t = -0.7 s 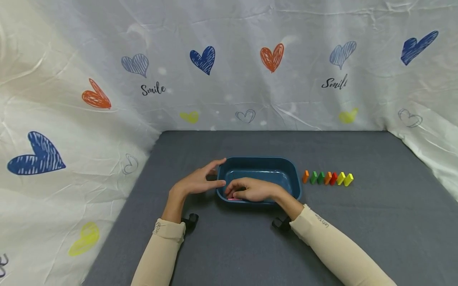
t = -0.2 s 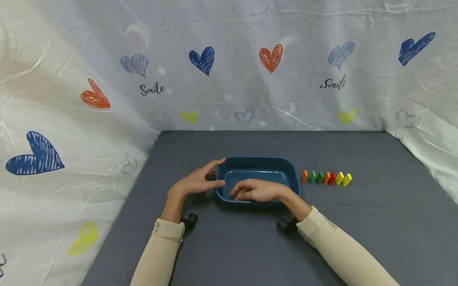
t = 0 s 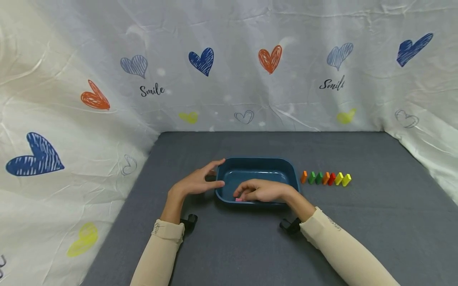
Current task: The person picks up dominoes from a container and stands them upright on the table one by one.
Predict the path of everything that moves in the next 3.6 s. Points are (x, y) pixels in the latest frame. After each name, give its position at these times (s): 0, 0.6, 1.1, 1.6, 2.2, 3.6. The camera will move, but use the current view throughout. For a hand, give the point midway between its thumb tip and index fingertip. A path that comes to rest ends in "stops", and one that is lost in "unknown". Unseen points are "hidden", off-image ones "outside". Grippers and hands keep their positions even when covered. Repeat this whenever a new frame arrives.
pink domino: (239, 199) (246, 200) (247, 200) (250, 200) (296, 171) (355, 180)
right hand: (236, 197) (246, 193) (246, 196) (248, 198) (294, 173) (351, 178)

